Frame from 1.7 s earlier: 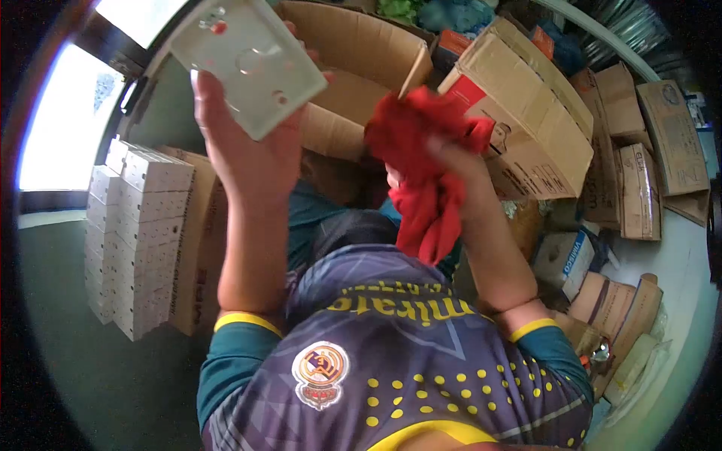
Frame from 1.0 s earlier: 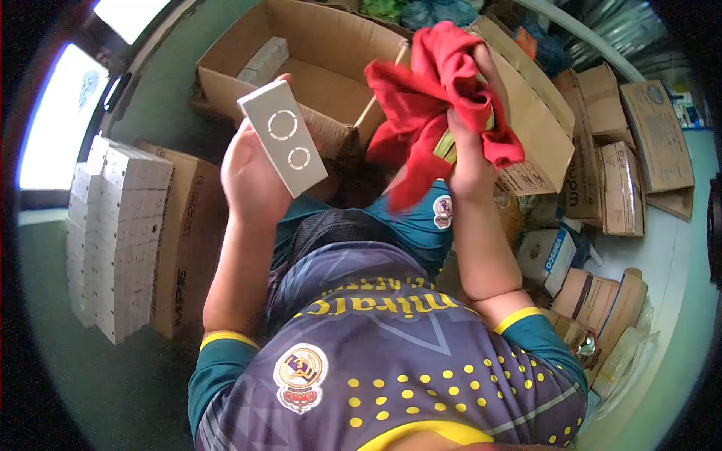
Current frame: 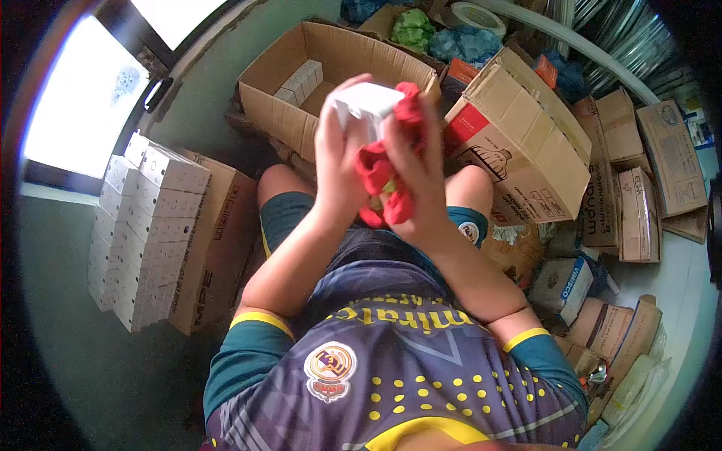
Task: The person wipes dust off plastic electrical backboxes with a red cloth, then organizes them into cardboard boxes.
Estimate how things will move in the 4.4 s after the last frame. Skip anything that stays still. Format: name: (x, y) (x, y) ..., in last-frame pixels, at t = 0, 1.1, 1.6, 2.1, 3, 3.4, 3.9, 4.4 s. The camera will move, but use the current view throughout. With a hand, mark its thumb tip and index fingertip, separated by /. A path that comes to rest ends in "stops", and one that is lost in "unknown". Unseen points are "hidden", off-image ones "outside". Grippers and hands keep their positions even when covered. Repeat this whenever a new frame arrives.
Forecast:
red cloth: (391, 163) (445, 164) (444, 161) (408, 170) (423, 155) (377, 163) (420, 98) (530, 115)
white plastic backbox: (367, 110) (395, 138) (407, 130) (390, 156) (366, 137) (339, 93) (235, 45) (124, 131)
left hand: (366, 115)/(370, 87) (386, 138)/(417, 108) (397, 134)/(414, 115) (398, 169)/(401, 134) (319, 108)/(350, 100) (344, 94)/(304, 49) (242, 77)/(242, 7) (130, 137)/(126, 107)
right hand: (375, 172)/(394, 114) (453, 214)/(469, 117) (430, 212)/(467, 132) (432, 177)/(407, 114) (415, 132)/(419, 117) (377, 100)/(374, 82) (456, 53)/(456, 41) (560, 105)/(555, 107)

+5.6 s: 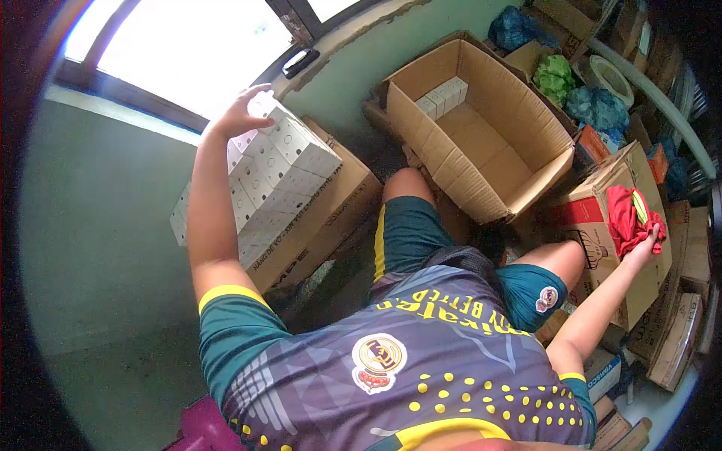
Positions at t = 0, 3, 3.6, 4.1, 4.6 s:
red cloth: (634, 220) (612, 194) (645, 311) (588, 277) (632, 315)
left hand: (267, 124)/(270, 82) (623, 190)/(616, 179) (621, 398)/(634, 379) (564, 346)/(563, 333) (628, 309)/(638, 301)
right hand: (658, 222)/(653, 222) (630, 173)/(636, 185) (638, 197)/(645, 208) (643, 207)/(652, 216) unknown

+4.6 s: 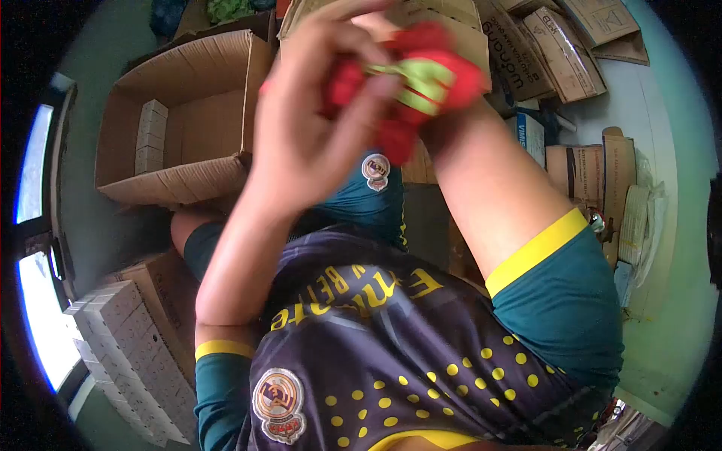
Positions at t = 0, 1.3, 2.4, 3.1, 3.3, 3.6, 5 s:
red cloth: (406, 85) (486, 121) (287, 200) (249, 51) (224, 55) (192, 75) (190, 178)
white plastic backbox: (155, 109) (155, 109) (155, 109) (155, 109) (154, 110) (152, 110) (132, 188)
left hand: (390, 87)/(385, 59) (483, 139)/(474, 113) (198, 194)/(293, 126) (119, 115)/(130, 116) (144, 97)/(142, 103) (160, 104)/(152, 105) (120, 219)/(125, 190)

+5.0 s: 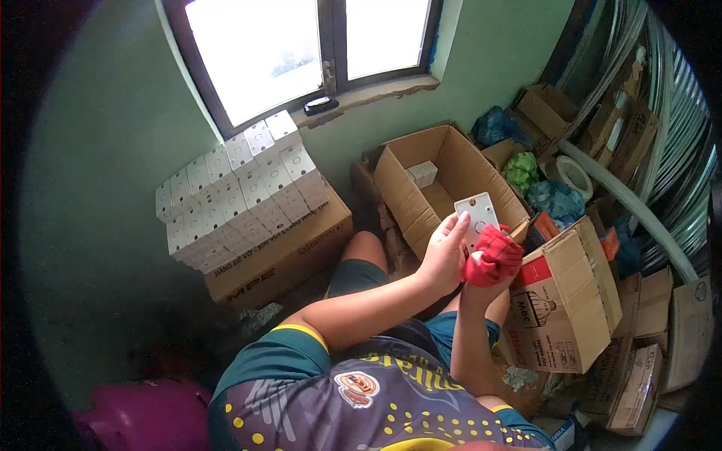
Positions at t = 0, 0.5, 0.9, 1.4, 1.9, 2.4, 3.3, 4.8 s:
red cloth: (493, 256) (521, 243) (507, 245) (526, 252) (516, 277) (505, 279) (495, 277) (499, 276)
white plastic backbox: (477, 218) (477, 230) (484, 198) (502, 239) (495, 265) (484, 267) (475, 263) (466, 228)
left hand: (463, 215)/(469, 210) (479, 229)/(482, 212) (485, 209)/(492, 196) (495, 245)/(487, 206) outside outside/(513, 441) (309, 228)/(363, 233) (455, 229)/(467, 225)
right hand: (483, 245)/(502, 234) (513, 244)/(527, 229) (506, 243)/(546, 229) (510, 249)/(527, 229) (506, 273)/(517, 258) (494, 273)/(507, 256) (483, 273)/(497, 253) (524, 274)/(522, 248)

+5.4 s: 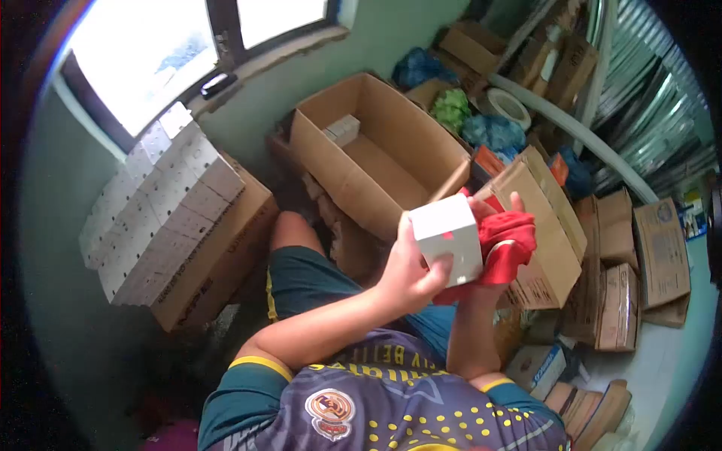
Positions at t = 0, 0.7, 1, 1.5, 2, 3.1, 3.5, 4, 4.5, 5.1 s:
red cloth: (502, 245) (487, 219) (446, 247) (427, 247) (392, 240) (428, 208) (426, 218) (526, 192) (524, 202) (523, 202)
white plastic backbox: (447, 239) (456, 246) (418, 282) (396, 276) (376, 275) (387, 194) (181, 231) (101, 289) (108, 263) (111, 262)
left hand: (448, 256)/(436, 216) (460, 278)/(448, 244) (442, 273)/(434, 222) (411, 270)/(430, 206) (387, 224)/(374, 223) (349, 208)/(350, 183) (139, 231)/(165, 207) (88, 282)/(94, 288) (93, 258)/(102, 265) (97, 255)/(104, 265)
right hand: (522, 217)/(495, 190) (497, 222)/(492, 170) (424, 265)/(437, 200) (391, 260)/(422, 185) (375, 250)/(384, 209) (405, 231)/(420, 195) (494, 176)/(468, 141) (542, 175)/(550, 164) (533, 191)/(540, 181) (533, 193)/(539, 186)

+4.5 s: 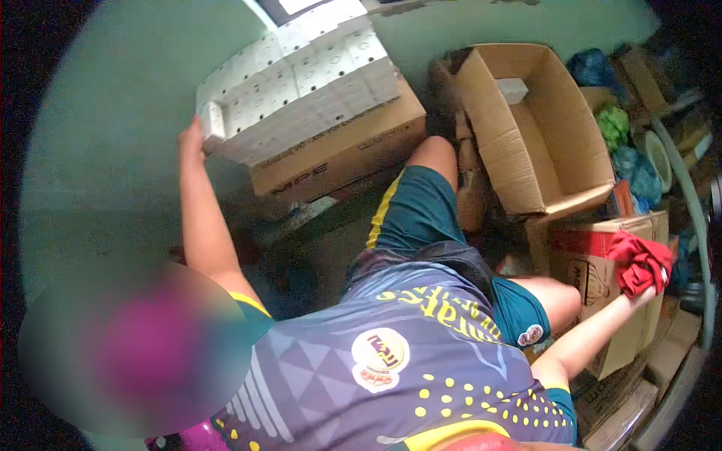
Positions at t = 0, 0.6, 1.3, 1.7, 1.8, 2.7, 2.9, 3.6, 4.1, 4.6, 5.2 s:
red cloth: (641, 264) (640, 263) (640, 264) (641, 263) (655, 268) (649, 246) (650, 246) (654, 230) (634, 220) (619, 246) (650, 287)
white plastic backbox: (517, 89) (517, 89) (517, 89) (517, 89) (517, 89) (519, 98) (509, 93) (618, 146) (598, 194) (566, 207) (599, 254)
left hand: (195, 115)/(203, 125) (201, 112)/(205, 124) (202, 113)/(207, 121) (185, 99)/(174, 114) (196, 78)/(175, 86) (523, 96)/(523, 86) (517, 98)/(520, 88) (603, 158)/(618, 113) (588, 202)/(591, 160) (574, 193)/(598, 200) (619, 242)/(622, 217)
right hand: (653, 260)/(663, 255) (652, 262)/(660, 259) (650, 263)/(655, 259) (662, 269)/(671, 260) (668, 274)/(681, 266) (640, 253)/(657, 252) (640, 254)/(656, 254) (651, 247)/(658, 226) (617, 227)/(650, 221) (601, 254)/(638, 242) (631, 296)/(667, 286)

